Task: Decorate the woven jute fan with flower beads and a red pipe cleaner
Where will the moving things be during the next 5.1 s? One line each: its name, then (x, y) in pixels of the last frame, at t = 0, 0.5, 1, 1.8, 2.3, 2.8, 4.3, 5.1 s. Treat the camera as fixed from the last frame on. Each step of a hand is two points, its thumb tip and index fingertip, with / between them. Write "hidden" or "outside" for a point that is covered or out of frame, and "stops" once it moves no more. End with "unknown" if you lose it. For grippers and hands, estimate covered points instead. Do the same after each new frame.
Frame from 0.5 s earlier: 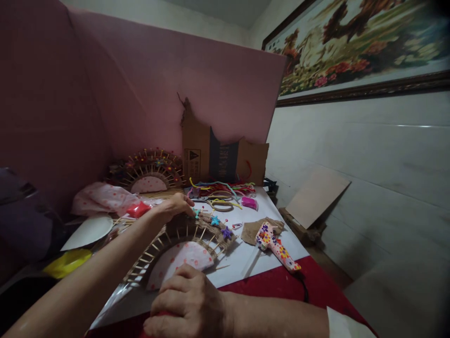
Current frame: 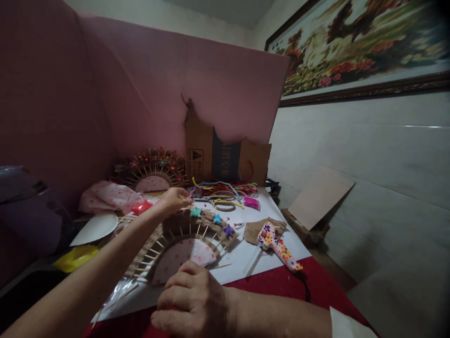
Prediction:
left hand: (196, 203)/(189, 201) (172, 233)/(166, 241) (168, 246)/(165, 259) (113, 221)/(119, 229) (111, 224)/(116, 219) (118, 221)/(119, 228) (146, 235)/(148, 240) (170, 245)/(170, 249)
right hand: (160, 324)/(154, 322) outside/(170, 319) (166, 319)/(181, 310) (180, 305)/(181, 315) (188, 292)/(184, 305) (186, 291)/(181, 300) (173, 301)/(181, 296) (173, 307)/(182, 298)

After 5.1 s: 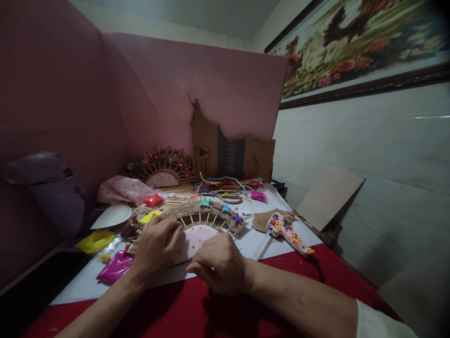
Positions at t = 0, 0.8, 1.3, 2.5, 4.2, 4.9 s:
magenta clay packet: (116, 268) (116, 268) (116, 268) (116, 268) (96, 251) (146, 214)
left hand: (182, 228)/(181, 233) (182, 227)/(181, 235) (181, 230)/(182, 236) (181, 229)/(181, 235) (100, 248)/(104, 240) (152, 209)/(150, 202)
right hand: (189, 274)/(196, 272) (198, 257)/(192, 259) (201, 254)/(197, 251) (194, 258)/(196, 256) (192, 259)/(191, 265) (189, 277)/(192, 278)

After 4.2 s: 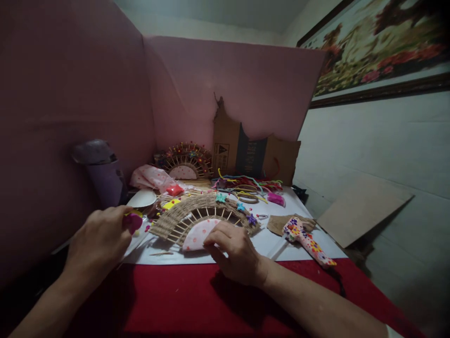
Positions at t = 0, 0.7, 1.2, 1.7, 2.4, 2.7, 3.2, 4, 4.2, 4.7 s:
magenta clay packet: (133, 223) (174, 197) (197, 208) (165, 181) (164, 196) stops
left hand: (134, 221)/(136, 216) (178, 195)/(176, 188) (201, 209)/(201, 203) (164, 181)/(165, 178) (150, 223)/(152, 227) (154, 212)/(151, 216) (223, 206)/(215, 218) (221, 214)/(215, 225) stops
right hand: (209, 244)/(207, 249) (204, 260)/(206, 262) (210, 234)/(218, 242) (210, 236)/(218, 247) (209, 239)/(217, 249) (207, 239)/(217, 248) (225, 216)/(224, 217) (220, 221)/(218, 221) stops

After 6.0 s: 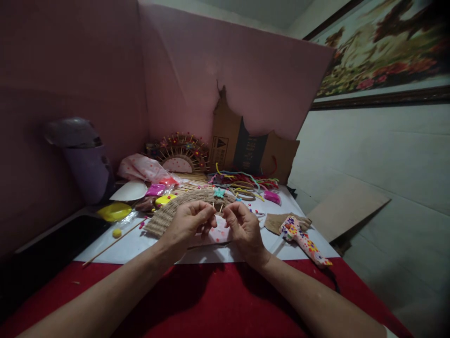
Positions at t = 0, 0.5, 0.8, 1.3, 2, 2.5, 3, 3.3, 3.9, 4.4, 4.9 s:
woven jute fan with star flowers: (198, 213) (198, 213) (198, 213) (198, 213) (198, 213) (198, 213) (198, 213) (198, 213) (195, 208) (188, 203) (184, 201)
tiny yellow bead: hidden hidden hidden hidden hidden (216, 213) (259, 197) (257, 201) (246, 194) (244, 192) (243, 191)
left hand: (218, 207)/(213, 216) (218, 208)/(214, 217) (219, 206)/(211, 220) (223, 213)/(218, 218) (218, 215)/(219, 229) (217, 207)/(215, 224) (222, 223)/(220, 231) (226, 236)/(225, 235) (216, 231)/(221, 228) (206, 224)/(214, 218) (216, 210)/(221, 209)
right hand: (225, 211)/(224, 215) (223, 215)/(224, 220) (223, 216)/(225, 220) (228, 214)/(227, 218) (222, 219)/(216, 219) (223, 212)/(222, 216) (261, 198)/(261, 202) (258, 201)/(257, 204) (249, 192)/(248, 195) (248, 194)/(246, 195) (246, 194)/(243, 196)

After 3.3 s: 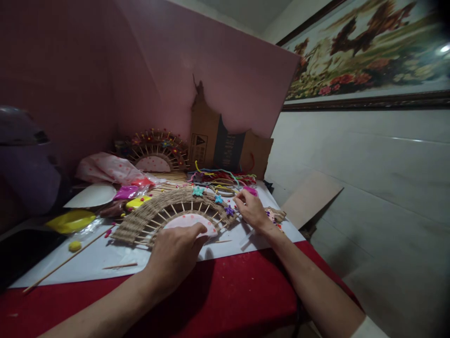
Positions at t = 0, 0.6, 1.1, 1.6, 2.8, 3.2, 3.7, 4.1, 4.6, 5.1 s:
woven jute fan with star flowers: (179, 213) (172, 209) (164, 204) (160, 202) (159, 204) stops
tiny yellow bead: (235, 198) (225, 192) (222, 190) (222, 189) hidden hidden hidden hidden (208, 189) (206, 193)
left hand: (205, 235)/(204, 234) (194, 231)/(200, 228) (184, 225)/(193, 218) (194, 210)/(199, 208) (202, 206)/(203, 205) (203, 205)/(204, 204) (200, 206)/(203, 205) (203, 203)/(205, 204) (211, 185)/(205, 199) (210, 189)/(201, 205)
right hand: (236, 198)/(236, 200) (228, 190)/(227, 193) (226, 191)/(225, 193) (224, 192)/(222, 193) (215, 196)/(211, 195) (219, 196)/(213, 191) (215, 193)/(212, 194) (219, 187)/(217, 188) (215, 193)/(211, 192) (211, 200)/(207, 195)

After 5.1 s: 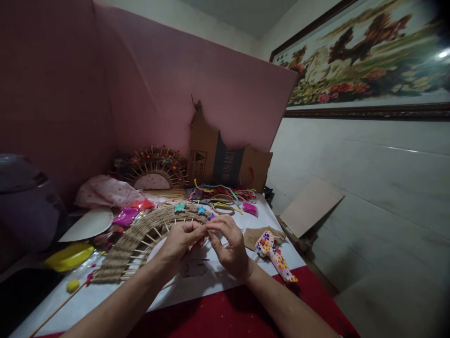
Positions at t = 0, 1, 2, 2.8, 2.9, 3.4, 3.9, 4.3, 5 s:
floral hot glue gun: (270, 248) (270, 248) (271, 250) (272, 243) (273, 241) (283, 226) (232, 206) (231, 220) (230, 218)
tiny yellow bead: (206, 227) (204, 233) (194, 243) hidden hidden hidden hidden hidden hidden
left hand: (210, 225)/(201, 239) (204, 229)/(205, 235) (207, 237)/(203, 232) (206, 230)/(201, 229) (209, 228)/(203, 235) (226, 217)/(213, 234) (202, 192)/(199, 202) (197, 198)/(195, 201) (197, 195)/(196, 204)
right hand: (211, 234)/(206, 231) (209, 241)/(207, 241) (270, 234)/(274, 238) (273, 252)/(271, 243) (274, 250)/(273, 241) (287, 241)/(280, 236) (230, 213)/(233, 230) (229, 220)/(228, 236) (226, 220)/(227, 236)

